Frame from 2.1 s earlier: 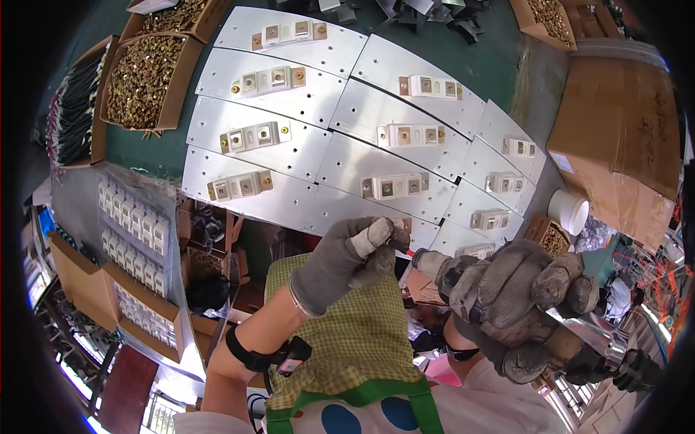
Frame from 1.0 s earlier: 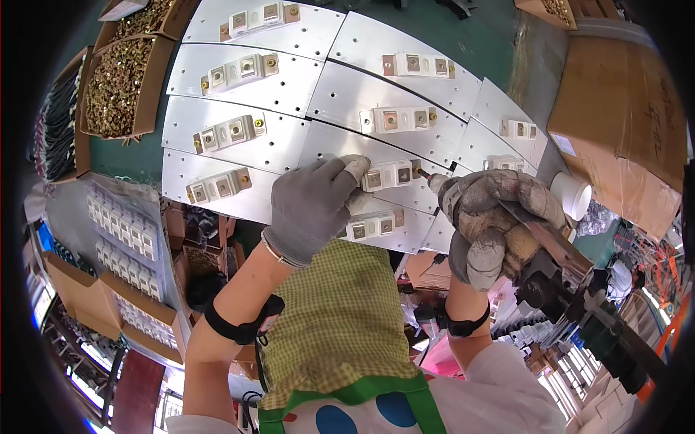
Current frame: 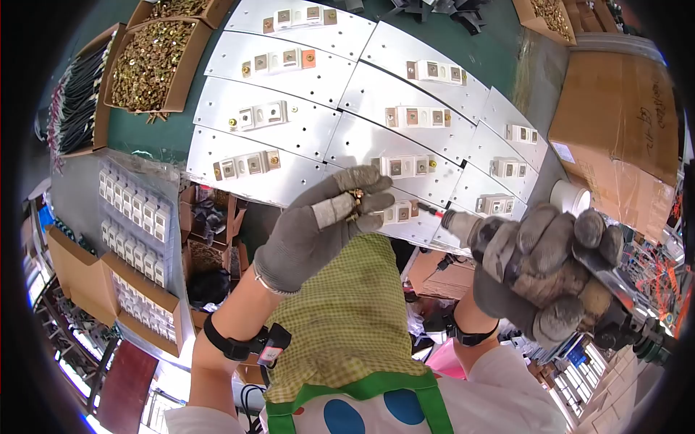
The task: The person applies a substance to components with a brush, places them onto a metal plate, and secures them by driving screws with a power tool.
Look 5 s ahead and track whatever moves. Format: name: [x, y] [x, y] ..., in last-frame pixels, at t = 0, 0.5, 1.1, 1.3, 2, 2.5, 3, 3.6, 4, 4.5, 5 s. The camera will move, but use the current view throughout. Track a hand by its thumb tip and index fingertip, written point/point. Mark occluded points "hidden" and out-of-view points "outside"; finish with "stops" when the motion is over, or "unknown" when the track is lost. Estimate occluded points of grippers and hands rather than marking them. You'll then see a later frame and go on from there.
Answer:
pneumatic screwdriver: [554, 284] [522, 344] [523, 328] [530, 295] [503, 287] [499, 292] [513, 298] [420, 358] [409, 390] [464, 370] [517, 378]
small bunch of brass screws: [356, 201] [375, 234] [368, 240] hidden hidden hidden hidden hidden [355, 315] [384, 312] [444, 308]
left hand: [350, 192]/[374, 170] [357, 224]/[379, 227] [391, 251]/[386, 226] [371, 233]/[363, 199] [372, 229]/[372, 200] [371, 230]/[372, 202] [371, 234]/[368, 204] [325, 293]/[336, 285] [348, 312]/[361, 303] [375, 309]/[388, 304] [443, 307]/[445, 306]
right hand: [554, 326]/[617, 230] [507, 362]/[578, 272] [502, 365]/[577, 293] [500, 306]/[548, 247] [479, 289]/[515, 236] [455, 274]/[496, 223] [476, 291]/[527, 228] [435, 381]/[446, 332] [414, 403]/[425, 371] [445, 379]/[467, 321] [495, 381]/[537, 351]

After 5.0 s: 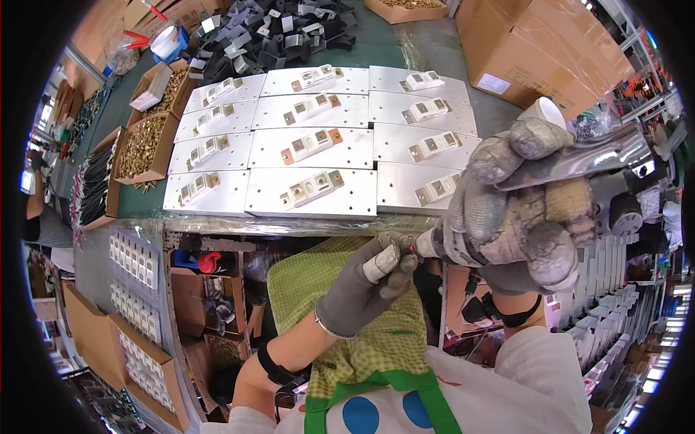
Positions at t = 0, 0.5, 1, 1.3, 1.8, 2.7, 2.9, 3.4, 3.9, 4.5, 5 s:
pneumatic screwdriver: [548, 217] [577, 183] [574, 155] [561, 148] [551, 141] [549, 117] [582, 166] [572, 227] [562, 238] [496, 341] [398, 290]
small bunch of brass screws: [400, 250] hidden hidden hidden hidden hidden [418, 218] [413, 251] [406, 260] hidden hidden
left hand: [386, 240]/[406, 253] [432, 226]/[442, 225] [412, 225]/[401, 179] [438, 210]/[426, 176] [437, 205]/[427, 185] [441, 207]/[427, 179] [429, 213]/[429, 194] [409, 245]/[423, 243] [391, 246]/[412, 254] [358, 280]/[400, 288] [248, 377]/[256, 377]
right hand: [518, 272]/[499, 118] [582, 183]/[549, 106] [570, 173]/[553, 143] [538, 145]/[525, 123] [508, 138]/[506, 110] [537, 126]/[504, 99] [573, 166]/[534, 126] [560, 247]/[514, 146] [549, 282]/[536, 159] [498, 385]/[521, 266] [431, 300]/[382, 192]

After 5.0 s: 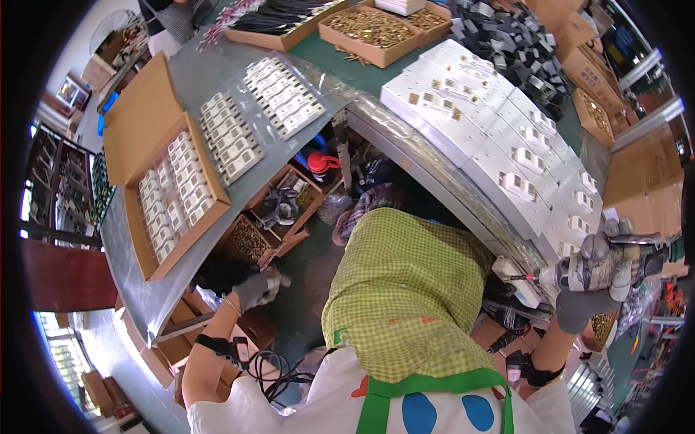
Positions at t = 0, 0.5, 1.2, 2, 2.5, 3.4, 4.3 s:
pneumatic screwdriver: [597, 269] [593, 190] [633, 103] [648, 234] [647, 237] [645, 232] [650, 259]
left hand: [282, 285]/[286, 290] [336, 352]/[337, 352] [333, 247]/[332, 247] [581, 228]/[583, 206] [578, 235]/[579, 216] [578, 234]/[579, 218] [600, 210]/[596, 214]
right hand: [625, 270]/[619, 220] [619, 175]/[603, 148] [649, 96]/[638, 79] [639, 225]/[643, 209] [632, 223]/[639, 211] [623, 218]/[632, 203] [644, 243]/[642, 221]

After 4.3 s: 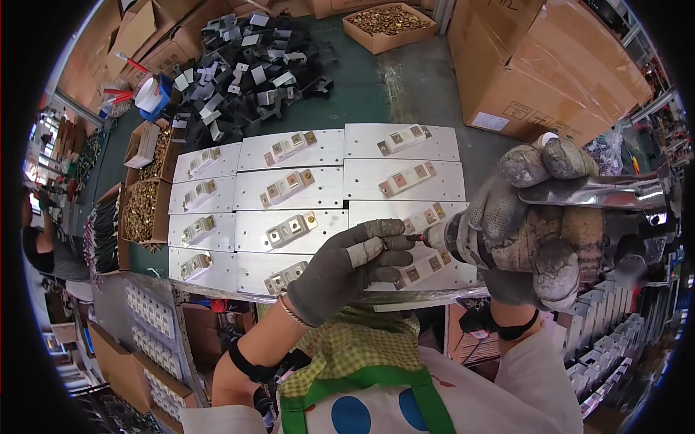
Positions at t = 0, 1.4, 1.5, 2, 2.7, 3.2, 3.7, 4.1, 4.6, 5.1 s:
pneumatic screwdriver: [554, 237] [527, 105] [517, 107] [502, 106] [495, 93] [568, 196] [571, 215] [560, 177] [493, 56] [474, 55]
small bunch of brass screws: [386, 245] hidden hidden hidden hidden [391, 213] [404, 210] [417, 195] hidden hidden
left hand: [382, 240]/[399, 227] [399, 197]/[385, 169] [402, 198]/[388, 171] [402, 194]/[393, 174] [402, 195]/[392, 169] [376, 199]/[402, 198] [390, 196]/[411, 218] [409, 180]/[423, 196] [392, 158]/[379, 141] [389, 152]/[380, 143]
right hand: [520, 222]/[502, 163] [502, 103]/[489, 74] [485, 104]/[471, 78] [442, 124]/[458, 83] [442, 110]/[450, 82] [544, 204]/[532, 140] [530, 177]/[510, 123] [548, 178]/[524, 129] [455, 55]/[463, 35] [433, 66]/[442, 40]

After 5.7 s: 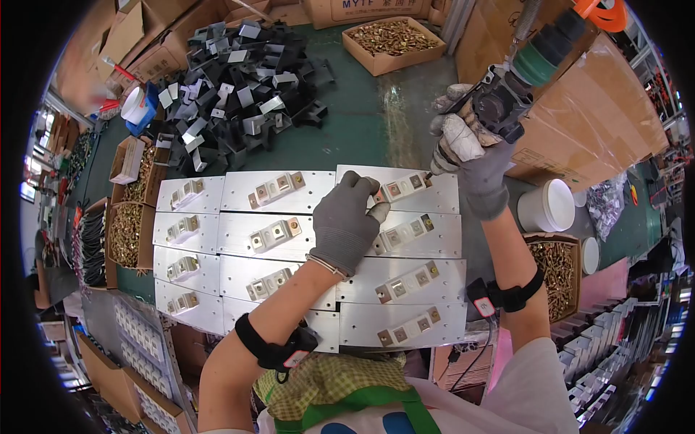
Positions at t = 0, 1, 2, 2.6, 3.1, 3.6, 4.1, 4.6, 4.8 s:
pneumatic screwdriver: [494, 109] [528, 130] [319, 380] [246, 363] [172, 388] outside outside [390, 408] [373, 418]
handful of brass screws: hidden hidden [119, 231] [102, 254] [207, 363] [249, 369] [274, 379] [222, 339] [204, 323]
left hand: [384, 206]/[374, 191] [371, 241]/[351, 189] [118, 230]/[114, 225] [93, 250]/[96, 240] [196, 352]/[215, 349] [236, 366]/[261, 357] [271, 360]/[294, 380] [204, 315]/[237, 310] [190, 308]/[218, 295]
right hand: [443, 118]/[452, 93] [538, 123]/[503, 67] [303, 402]/[311, 314] [238, 388]/[238, 300] [171, 416]/[152, 328] outside/[198, 426] outside outside/[432, 392] outside/[397, 407]

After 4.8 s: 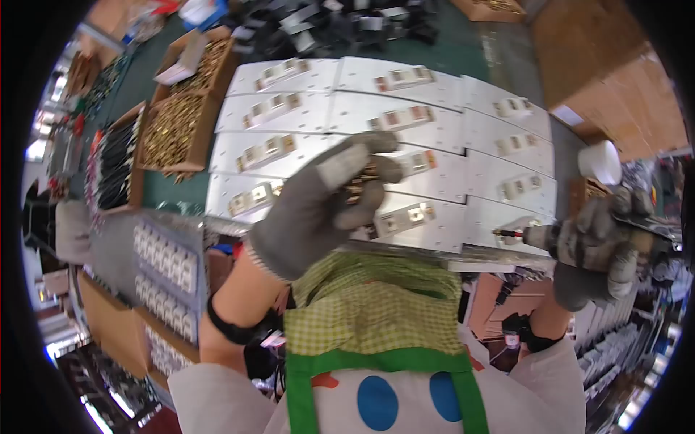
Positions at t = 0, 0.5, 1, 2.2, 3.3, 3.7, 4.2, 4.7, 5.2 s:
pneumatic screwdriver: [603, 244] [614, 254] [598, 261] [635, 280] [604, 188] [627, 200] [635, 241] [631, 226] [602, 120]
handful of brass screws: [361, 182] [360, 180] [456, 234] [487, 247] [465, 244] [473, 236] [476, 237] [483, 227] [463, 238]
left hand: [356, 152]/[391, 145] [355, 144]/[378, 131] [467, 199]/[478, 211] [497, 215]/[503, 245] [472, 221]/[480, 224] [480, 210]/[490, 218] [483, 200]/[496, 230] [485, 194]/[502, 208] [472, 213]/[484, 220]
right hand: [627, 280]/[634, 201] [596, 271]/[615, 204] [559, 271]/[580, 215] [622, 316]/[647, 226] [567, 179]/[581, 136] [599, 194]/[618, 143] [646, 266]/[649, 178] [634, 253]/[643, 167] [567, 104]/[579, 80]

